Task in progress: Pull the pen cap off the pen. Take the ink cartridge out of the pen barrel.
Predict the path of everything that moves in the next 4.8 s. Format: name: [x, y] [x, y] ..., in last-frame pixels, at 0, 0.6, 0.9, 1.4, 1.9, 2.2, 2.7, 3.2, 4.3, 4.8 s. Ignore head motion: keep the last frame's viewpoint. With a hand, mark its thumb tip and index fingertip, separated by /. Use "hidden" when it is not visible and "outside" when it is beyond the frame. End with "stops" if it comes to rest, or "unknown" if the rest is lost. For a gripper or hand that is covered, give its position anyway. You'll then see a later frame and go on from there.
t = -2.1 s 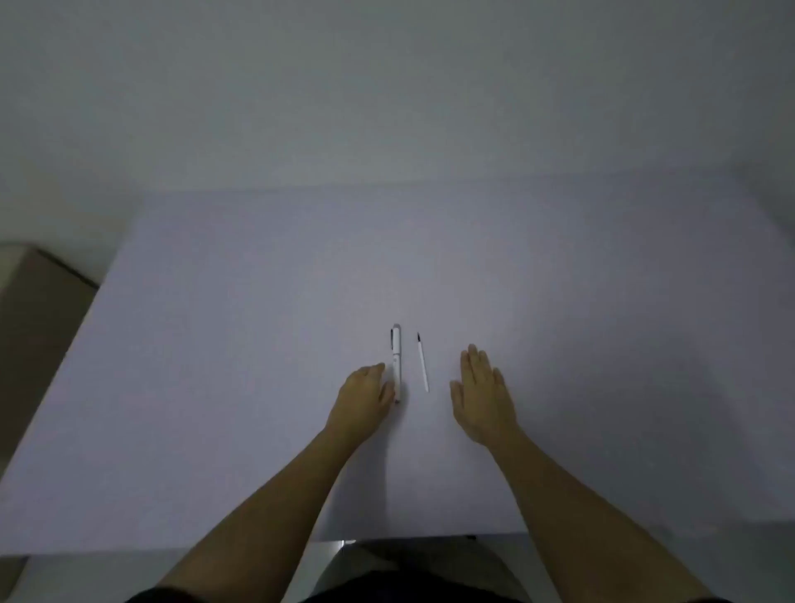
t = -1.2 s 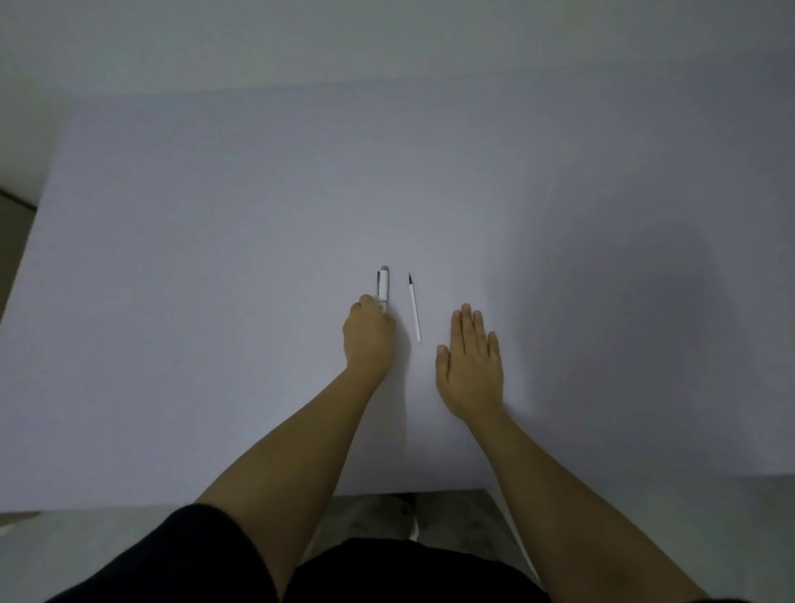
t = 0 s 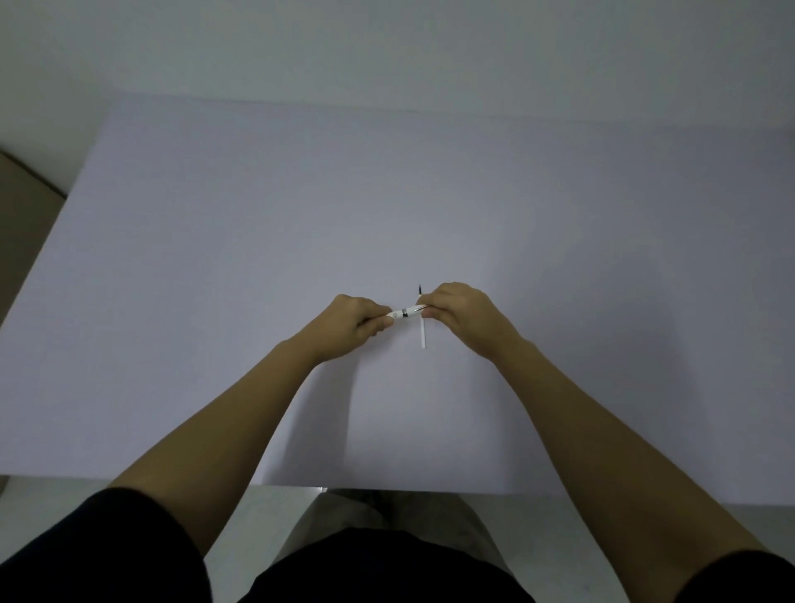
white pen barrel: [391, 316] [370, 313] [369, 310] [367, 306] [373, 305] [391, 306] [401, 309] [407, 306] [412, 308] [413, 301]
white pen cap with clip: [416, 310] [443, 306] [441, 315] stops
silver pen tip section: hidden [392, 301] [391, 296] [388, 291] [397, 295] [409, 303] [417, 305] [435, 304] [430, 310] [442, 297]
left hand: [384, 317]/[383, 325] [368, 314]/[363, 331] [367, 310]/[362, 327] [366, 307]/[364, 322] [374, 303]/[362, 319] [392, 307]/[387, 311] [401, 308]/[387, 329] [408, 306]/[397, 318] [412, 309]/[401, 317] [414, 301]/[407, 309]
right hand: [429, 307]/[424, 303] [444, 301]/[447, 300] [434, 310]/[441, 298] [435, 306]/[442, 299] [437, 267]/[429, 275] [415, 296]/[423, 313] [427, 305]/[426, 303] [425, 310]/[428, 305] [434, 305]/[437, 310] [431, 302]/[430, 287]

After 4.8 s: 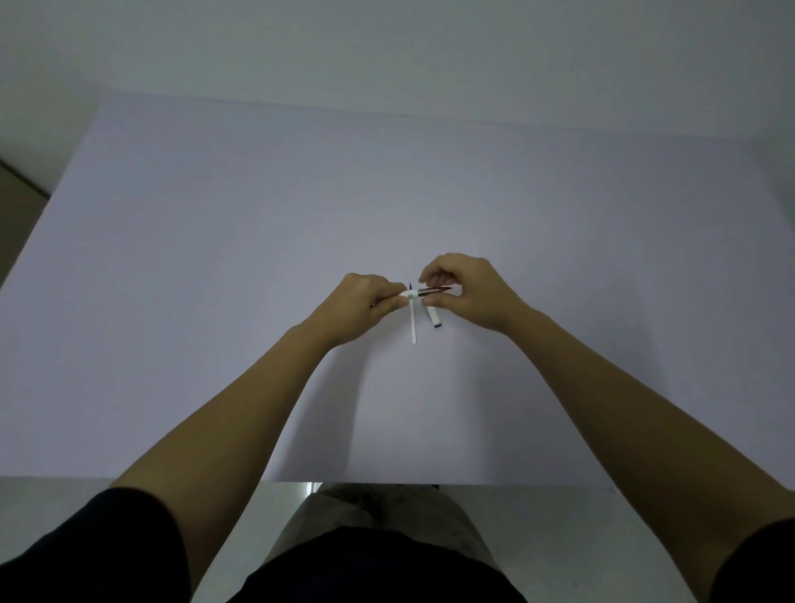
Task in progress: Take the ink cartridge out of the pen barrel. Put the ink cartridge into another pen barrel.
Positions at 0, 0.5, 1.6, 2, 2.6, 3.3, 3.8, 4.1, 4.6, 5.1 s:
white pen barrel: [405, 295] [405, 291] [405, 284] [401, 291] [380, 286] [376, 279] [385, 289] [338, 295] [330, 275] [356, 271]
silver pen tip section: [434, 290] [424, 288] [425, 282] [436, 262] [446, 299] [444, 311] stops
clear ink cartridge with dark and yellow bands: hidden hidden hidden [416, 279] [397, 269] [392, 263] [400, 268] [397, 271] [379, 309] [376, 309]
left hand: [406, 295]/[398, 303] [405, 290]/[395, 304] [404, 285]/[396, 296] [400, 293]/[413, 280] [378, 285]/[393, 274] [374, 277]/[386, 265] [380, 292]/[388, 284] [339, 292]/[343, 308] [330, 270]/[333, 291] [354, 268]/[351, 293]
right hand: [422, 296]/[421, 282] [430, 283]/[425, 286] [429, 276]/[430, 273] [433, 261]/[437, 254] [439, 297]/[447, 295] [457, 274]/[461, 284] [409, 254]/[408, 260] [402, 256]/[403, 262] [376, 293]/[383, 298] [405, 296]/[415, 304]

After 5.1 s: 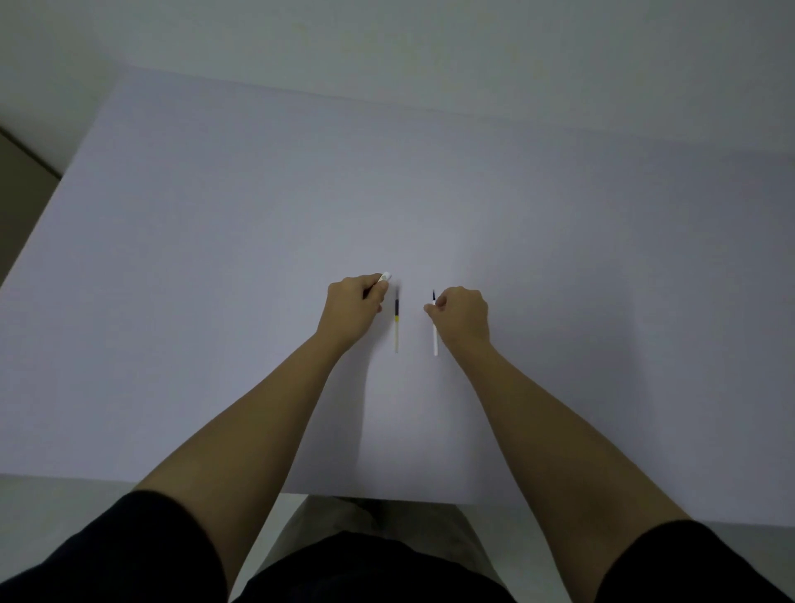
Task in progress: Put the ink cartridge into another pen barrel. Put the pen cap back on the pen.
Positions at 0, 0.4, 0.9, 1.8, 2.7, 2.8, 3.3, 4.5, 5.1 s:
white pen barrel: [383, 279] [381, 281] [383, 289] [411, 286] [414, 271] [413, 268] [402, 270] [410, 286] [415, 289]
silver pen tip section: [470, 323] [470, 323] [470, 323] [470, 323] [470, 323] [470, 323] [468, 323] [470, 270] [444, 287]
white ink cartridge with black tip: [435, 323] [429, 323] [439, 258] [460, 265] [436, 262] [434, 259] [424, 261] [432, 279] hidden
left hand: [382, 275]/[375, 301] [380, 278]/[379, 301] [388, 289]/[392, 291] [410, 288]/[418, 287] [410, 273]/[418, 271] [408, 271]/[416, 270] [399, 272]/[406, 271] [406, 289]/[415, 286] [411, 291]/[421, 291]
right hand: [431, 305]/[439, 314] [436, 319]/[436, 325] [445, 257]/[442, 261] [464, 262]/[464, 259] [459, 262]/[450, 267] [478, 270]/[465, 275] [468, 317]/[476, 311] [478, 271]/[478, 266] [447, 289]/[450, 285]

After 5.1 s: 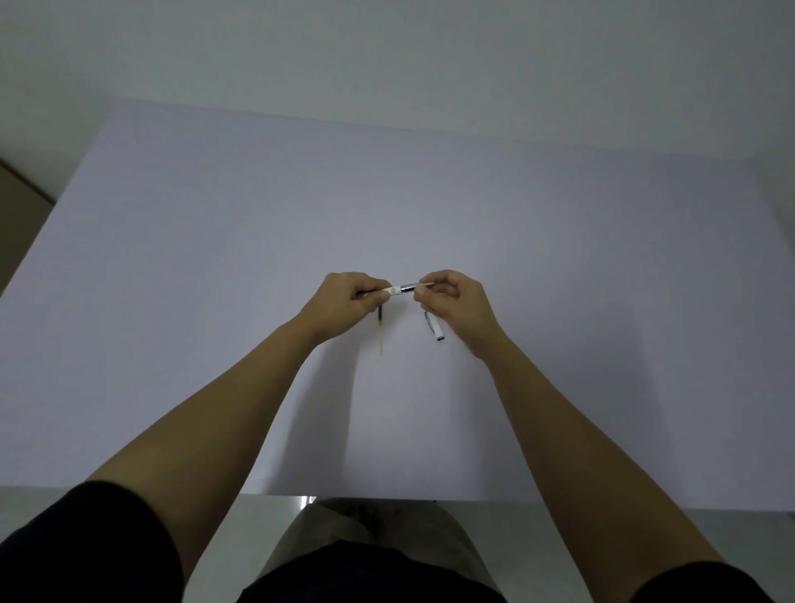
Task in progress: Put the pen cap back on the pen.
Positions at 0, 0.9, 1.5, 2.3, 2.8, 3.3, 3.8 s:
white pen barrel: [389, 291] [392, 290] [394, 282] [403, 281] stops
silver pen tip section: [415, 287] [418, 289] [422, 281] [421, 280] [423, 279] [422, 278] [433, 279]
left hand: [385, 293]/[395, 293] [387, 289]/[397, 292] [391, 283]/[399, 288] [398, 281]/[407, 285] stops
right hand: [419, 290]/[422, 286] [417, 293]/[416, 287] [422, 287]/[420, 276] [430, 280]/[426, 274] stops

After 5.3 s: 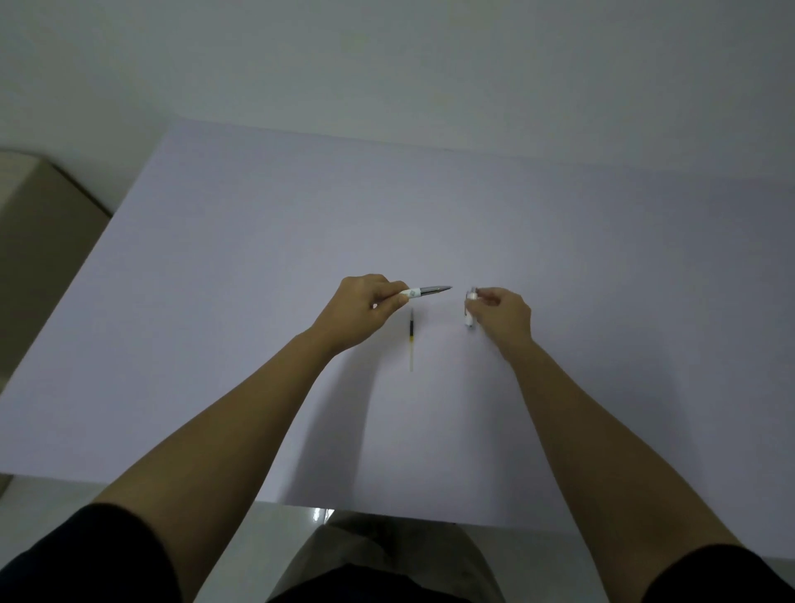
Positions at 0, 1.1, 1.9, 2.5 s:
white pen barrel: [407, 293] [431, 283] [390, 337] [394, 338]
white pen cap with clip: [471, 307] [462, 275] [395, 316] [399, 315]
left hand: [403, 291]/[409, 298] [428, 282]/[427, 289] [389, 340]/[379, 360] [396, 342]/[385, 349]
right hand: [470, 298]/[474, 297] [465, 274]/[458, 273] [438, 351]/[452, 324] [435, 358]/[451, 329]

